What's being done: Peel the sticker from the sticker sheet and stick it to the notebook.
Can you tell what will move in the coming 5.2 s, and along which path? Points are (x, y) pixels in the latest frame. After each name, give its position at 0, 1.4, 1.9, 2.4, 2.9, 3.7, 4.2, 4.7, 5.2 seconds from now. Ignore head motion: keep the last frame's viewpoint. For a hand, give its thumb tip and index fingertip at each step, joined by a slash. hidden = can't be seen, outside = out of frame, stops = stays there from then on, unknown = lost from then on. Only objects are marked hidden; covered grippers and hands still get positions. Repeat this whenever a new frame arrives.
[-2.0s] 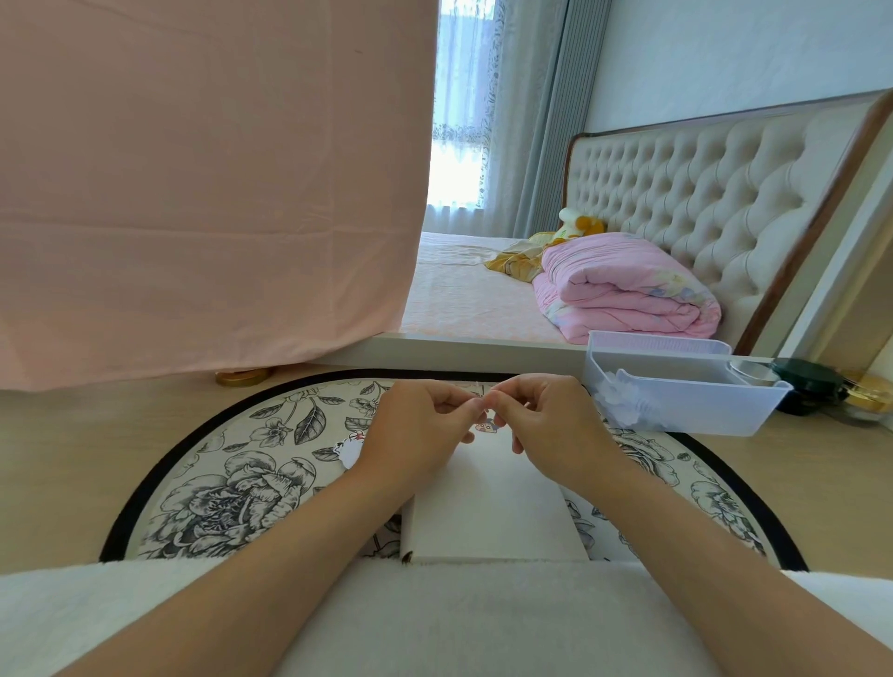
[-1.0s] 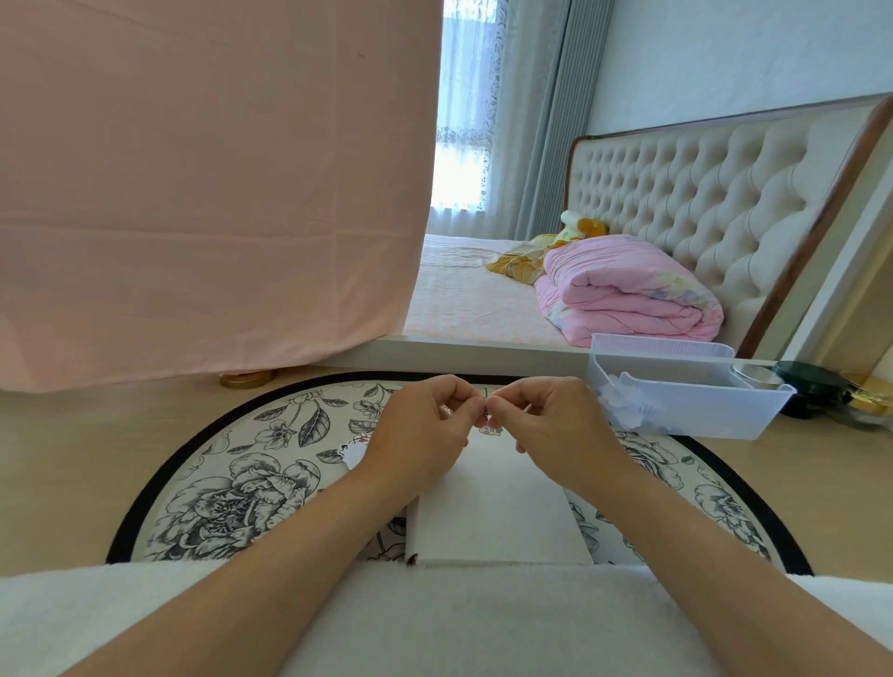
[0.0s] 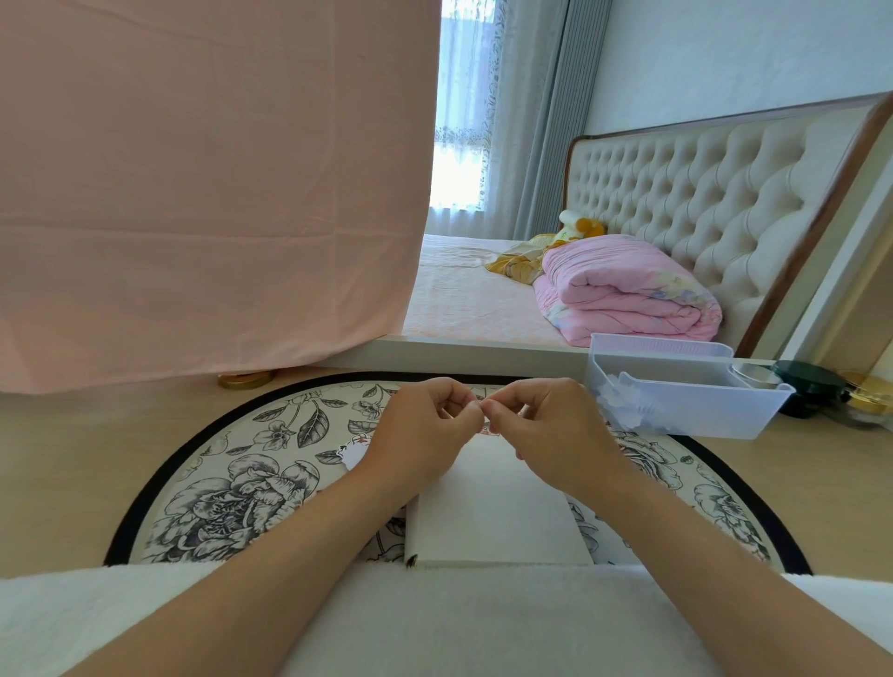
gray and white cartoon sticker: hidden (485, 392) (535, 386) (533, 385) (513, 383) (518, 374) (522, 389) (516, 380) (525, 383)
translucent sticker backing: hidden hidden (585, 357) (642, 351) hidden hidden hidden hidden hidden
left hand: (476, 406)/(481, 418) (488, 396)/(487, 403) (522, 387)/(526, 403) (515, 392)/(524, 405) (510, 377)/(513, 397) (504, 374)/(512, 384) (502, 378)/(498, 410) (496, 370)/(507, 383) (508, 388)/(513, 383)
right hand: (485, 401)/(479, 418) (488, 393)/(488, 395) (593, 351)/(590, 360) (621, 346)/(612, 336) (513, 384)/(517, 382) (520, 382)/(519, 380) (533, 381)/(529, 380) (542, 367)/(532, 364) (539, 373)/(537, 381)

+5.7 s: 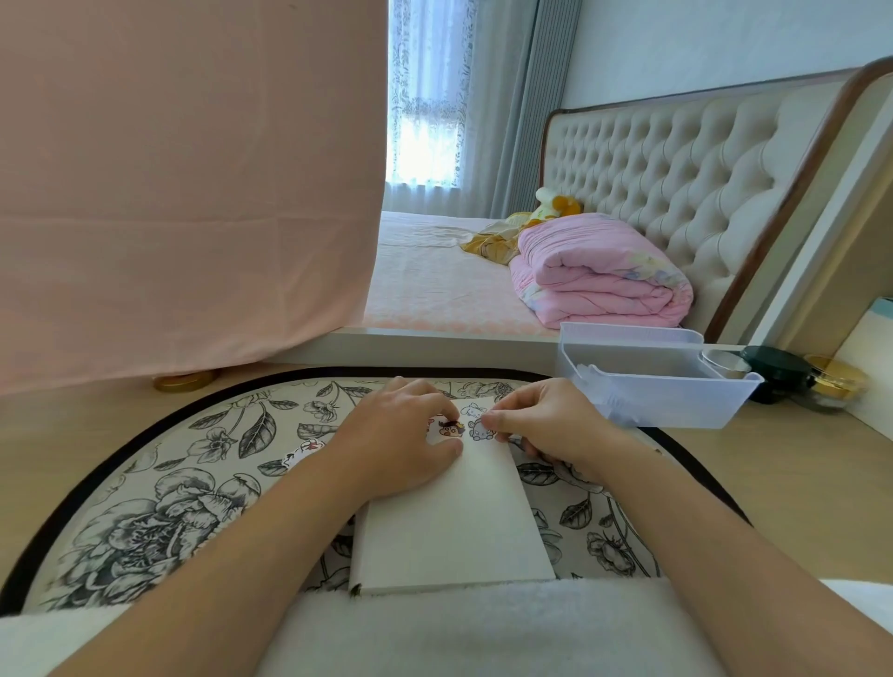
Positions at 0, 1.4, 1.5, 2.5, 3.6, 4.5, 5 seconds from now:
left hand: (465, 434)/(462, 415) (462, 442)/(495, 445) (464, 442)/(495, 445) (473, 464)/(497, 429) (479, 464)/(488, 438) (286, 454)/(301, 429) (299, 463)/(305, 444)
right hand: (480, 415)/(488, 423) (512, 445)/(465, 426) (507, 447)/(464, 419) (527, 467)/(483, 425) (524, 471)/(476, 432) (311, 453)/(305, 424) (309, 443)/(303, 428)

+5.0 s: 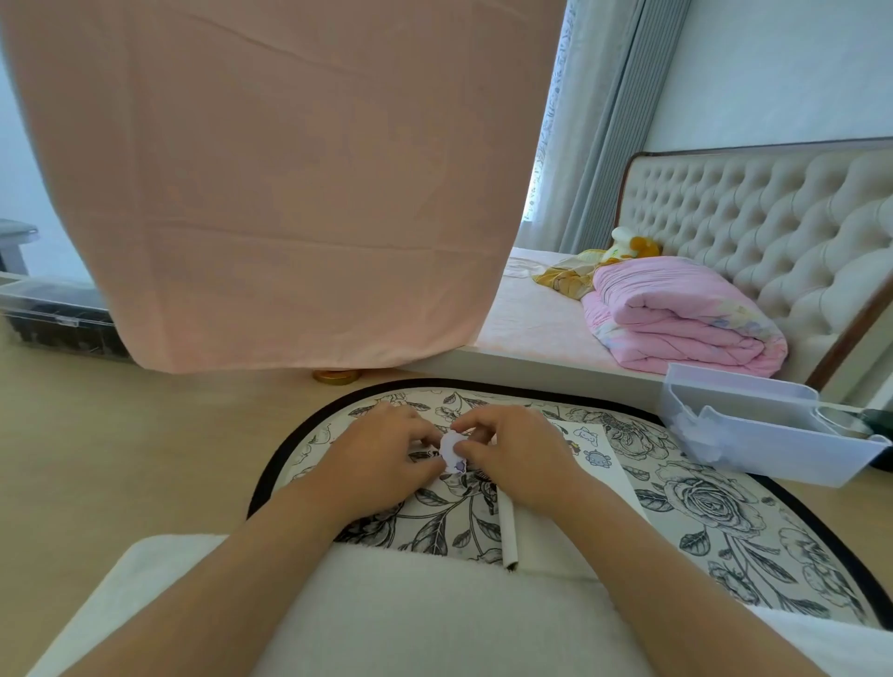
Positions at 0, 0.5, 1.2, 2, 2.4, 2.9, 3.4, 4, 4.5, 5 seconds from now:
pink bunny sticker: (453, 449) (462, 426) (494, 441) (554, 422) (544, 425) (549, 417) (541, 421) (542, 423) (545, 421) (542, 415)
left hand: (449, 455)/(450, 441) (446, 416)/(452, 418) (487, 425)/(487, 416) (554, 412)/(559, 417) (544, 402)/(554, 424) (546, 415)/(555, 422) (542, 410)/(548, 421) (538, 414)/(543, 423) (540, 410)/(547, 422) (546, 405)/(539, 394)
right hand: (456, 440)/(449, 427) (476, 426)/(477, 425) (499, 435)/(500, 429) (562, 414)/(565, 419) (559, 419)/(558, 425) (558, 411)/(563, 418) (548, 415)/(540, 420) (553, 414)/(544, 424) (554, 412)/(547, 427) (559, 407)/(548, 421)

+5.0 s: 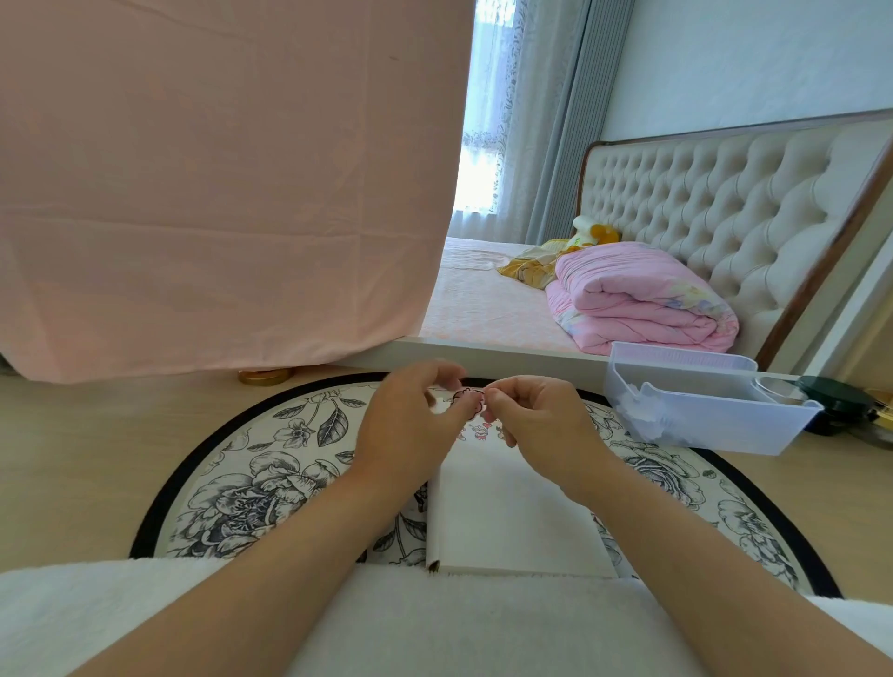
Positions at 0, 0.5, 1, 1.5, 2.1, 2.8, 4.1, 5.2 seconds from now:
pink bunny sticker: (474, 402) (479, 408) (477, 405) (475, 401) (494, 393) (582, 401) (452, 395) (460, 448)
left hand: (476, 392)/(469, 381) (475, 400)/(481, 413) (473, 401)/(473, 414) (472, 396)/(473, 409) (497, 387)/(498, 404) (566, 398)/(568, 413) (436, 398)/(438, 405) (461, 468)/(453, 401)
right hand: (492, 393)/(479, 409) (485, 393)/(477, 407) (483, 396)/(475, 411) (482, 394)/(476, 398) (502, 392)/(494, 399) (675, 350)/(670, 354) (458, 398)/(459, 403) (458, 438)/(466, 446)

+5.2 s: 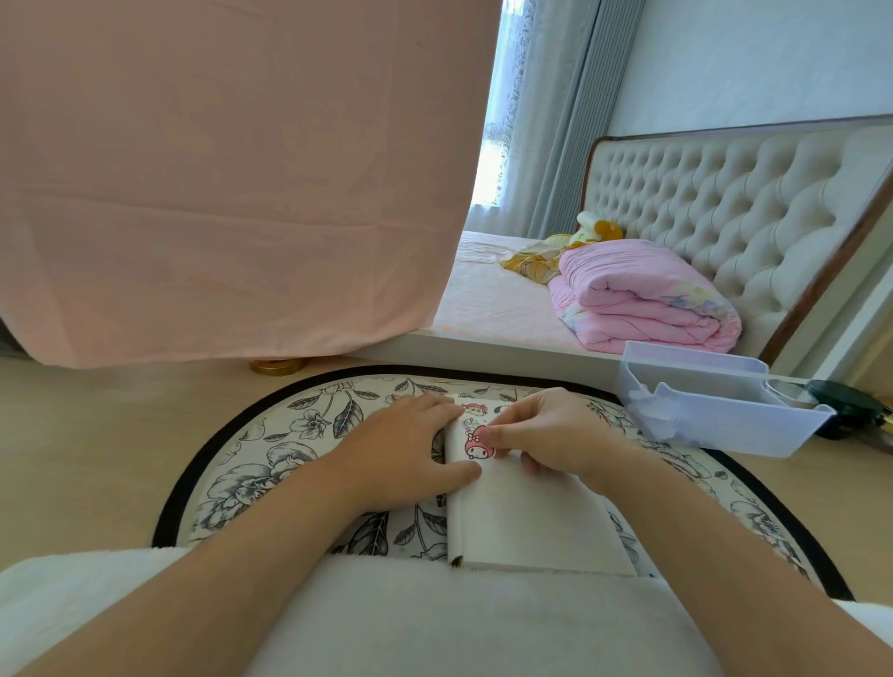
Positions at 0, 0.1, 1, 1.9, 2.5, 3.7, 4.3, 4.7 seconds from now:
left hand: (480, 463)/(470, 397) (480, 463)/(470, 397) (478, 460)/(479, 461) (479, 464)/(479, 468) (485, 466)/(479, 472) (488, 464)/(476, 471) (400, 409)/(411, 399) (396, 442)/(393, 427)
right hand: (476, 434)/(484, 442) (472, 436)/(482, 444) (470, 446)/(486, 412) (513, 470)/(473, 437) (525, 484)/(476, 454) (518, 482)/(484, 466) (460, 426)/(440, 409) (380, 442)/(394, 423)

